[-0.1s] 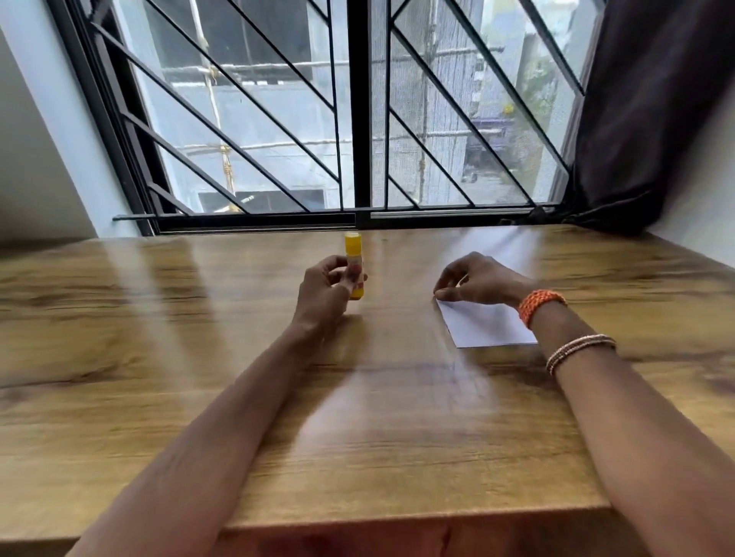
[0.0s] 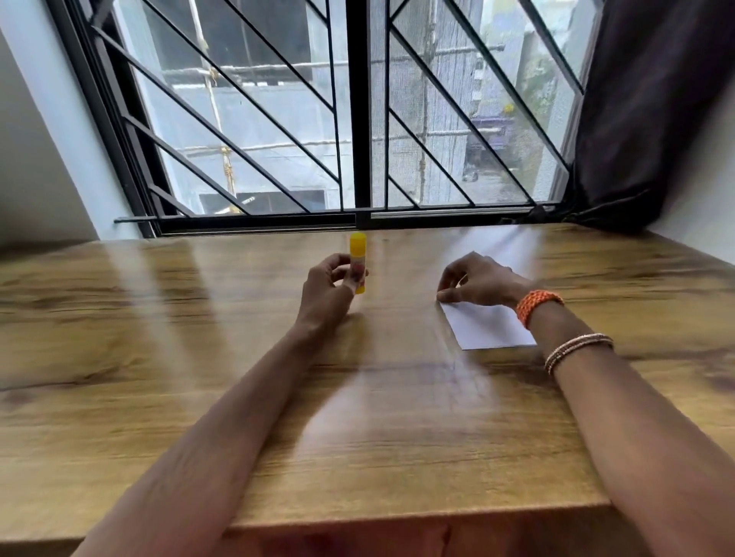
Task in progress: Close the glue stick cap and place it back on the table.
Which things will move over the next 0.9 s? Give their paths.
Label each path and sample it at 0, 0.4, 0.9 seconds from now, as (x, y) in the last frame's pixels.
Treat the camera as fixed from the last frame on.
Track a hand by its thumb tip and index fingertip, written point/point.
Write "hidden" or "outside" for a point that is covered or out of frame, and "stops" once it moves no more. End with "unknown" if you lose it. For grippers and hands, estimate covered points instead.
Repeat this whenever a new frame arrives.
white sheet of paper: (489, 322) (454, 298) (419, 283)
right hand: (435, 299)/(439, 298) (418, 254)/(418, 254) (438, 241)/(434, 239)

